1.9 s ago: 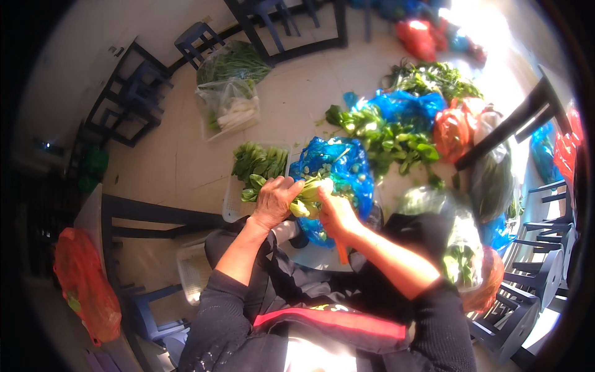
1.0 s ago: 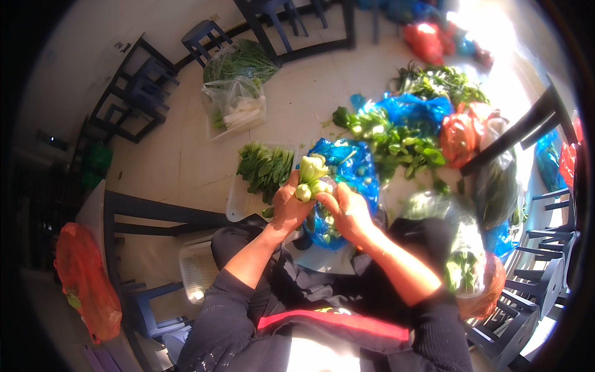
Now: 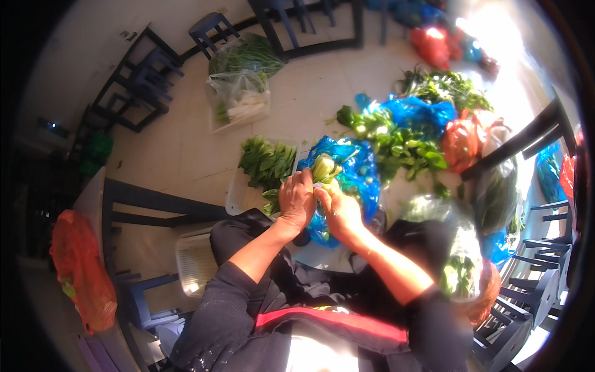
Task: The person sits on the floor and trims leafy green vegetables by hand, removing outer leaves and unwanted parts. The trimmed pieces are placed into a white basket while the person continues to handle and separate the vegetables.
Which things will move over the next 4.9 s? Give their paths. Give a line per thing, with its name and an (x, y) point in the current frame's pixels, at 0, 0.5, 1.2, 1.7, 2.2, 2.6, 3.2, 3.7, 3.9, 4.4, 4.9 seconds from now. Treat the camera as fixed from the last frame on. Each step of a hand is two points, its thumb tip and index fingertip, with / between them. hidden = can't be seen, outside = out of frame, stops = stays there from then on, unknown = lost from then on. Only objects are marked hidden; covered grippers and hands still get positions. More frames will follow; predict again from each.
bunch of bok choy: (321, 175) (297, 161) (321, 171) (314, 175) (299, 186) (303, 200) (293, 200) (296, 230) (296, 227) (306, 217) (310, 221)
small knife with orange handle: (321, 188) (342, 175) (339, 176) (337, 178) (348, 173) (333, 190) (345, 177) (329, 203) (329, 198) (330, 187) (332, 194)
left hand: (316, 184)/(309, 175) (313, 173)/(296, 148) (328, 181)/(314, 159) (327, 192)/(323, 167) (303, 193)/(306, 157) (302, 194)/(315, 175) (291, 196)/(307, 179) (285, 214)/(320, 207) (287, 213)/(321, 207) (289, 212)/(310, 197) (316, 226)/(334, 203)
right hand: (316, 192)/(323, 192) (336, 192)/(345, 181) (315, 197)/(329, 194) (327, 187)/(344, 191) (342, 185)/(359, 188) (325, 204)/(349, 200) (336, 192)/(349, 191) (322, 229)/(344, 212) (317, 227)/(336, 216) (335, 206)/(351, 198) (325, 212)/(348, 207)

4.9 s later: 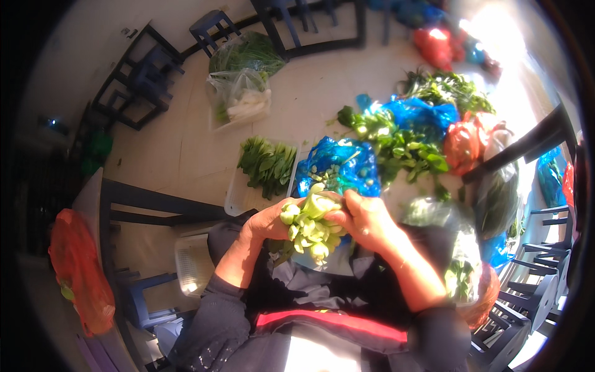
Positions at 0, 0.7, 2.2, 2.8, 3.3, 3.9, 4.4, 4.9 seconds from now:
bunch of bok choy: (310, 226) (216, 167) hidden hidden hidden hidden hidden hidden
small knife with orange handle: (333, 198) (378, 167) (386, 156) (390, 169) (394, 181) hidden hidden (385, 177)
bunch of bok choy: hidden hidden hidden (397, 179) (361, 181) (357, 176) (361, 177) (365, 182)
left hand: (316, 231)/(334, 207) (230, 170)/(227, 153) (377, 78)/(397, 99) (381, 169)/(384, 174) (363, 167)/(358, 169) (351, 168)/(353, 164) (363, 175)/(366, 161) (370, 176)/(368, 173)
right hand: (325, 217)/(349, 212) (366, 178)/(379, 184) (390, 162)/(392, 159) (400, 183)/(404, 185) (394, 186)/(394, 180) (375, 191)/(379, 177) (386, 181)/(389, 176) (378, 182)/(381, 174)

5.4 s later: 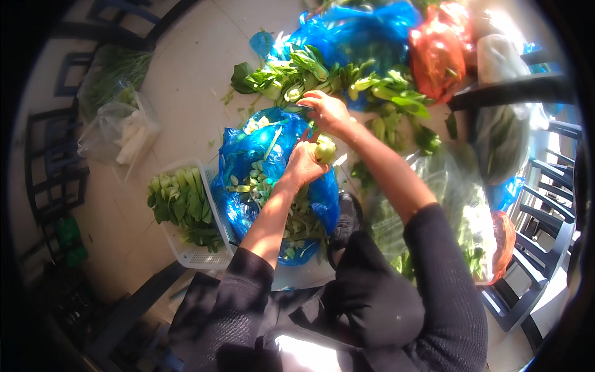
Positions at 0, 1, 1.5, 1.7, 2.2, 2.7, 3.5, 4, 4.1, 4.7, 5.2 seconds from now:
small knife with orange handle: (308, 132) (351, 140) (370, 144) (369, 157) (364, 204) (353, 190) (337, 169) (369, 146) (369, 152) (368, 292) (222, 310)
bunch of bok choy: (320, 153) (301, 175) (311, 164) (322, 159) (312, 177) (356, 160) (302, 174) (290, 190) (294, 192) (170, 286) (168, 306)
left hand: (316, 162)/(314, 150) (306, 163)/(305, 155) (328, 160)/(329, 151) (323, 164)/(324, 157) (324, 192)/(317, 164) (356, 156)/(357, 149) (299, 170)/(308, 167) (286, 186)/(298, 177) (282, 189)/(296, 182) (193, 303)/(171, 251) (179, 304)/(176, 279)
right hand: (312, 118)/(304, 107) (323, 182)/(315, 165) (343, 149)/(344, 128) (341, 144)/(349, 137) (350, 145)/(336, 174) (377, 148)/(389, 142) (336, 165)/(333, 157) (376, 156)/(380, 155) (369, 156)/(374, 151) (264, 278)/(283, 240) (167, 313)/(188, 299)

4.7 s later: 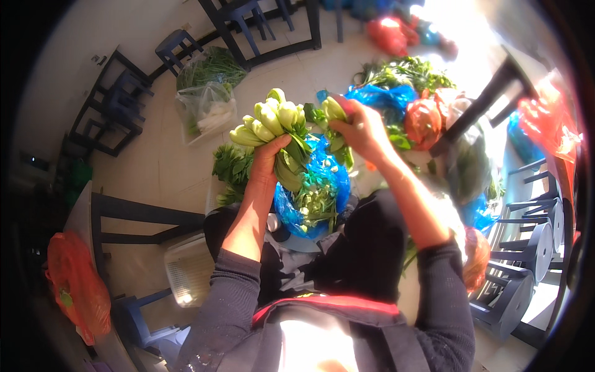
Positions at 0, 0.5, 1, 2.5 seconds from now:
small knife with orange handle: (366, 158) (291, 160) hidden (341, 139)
bunch of bok choy: (276, 135) (251, 158) (234, 168) (262, 161)
left hand: (289, 139)/(289, 122) (262, 157)/(267, 148) (216, 158)/(237, 141) (261, 168)/(272, 150)
right hand: (334, 123)/(342, 116) (262, 146)/(270, 156) (321, 159)/(328, 158) (348, 104)/(346, 103)

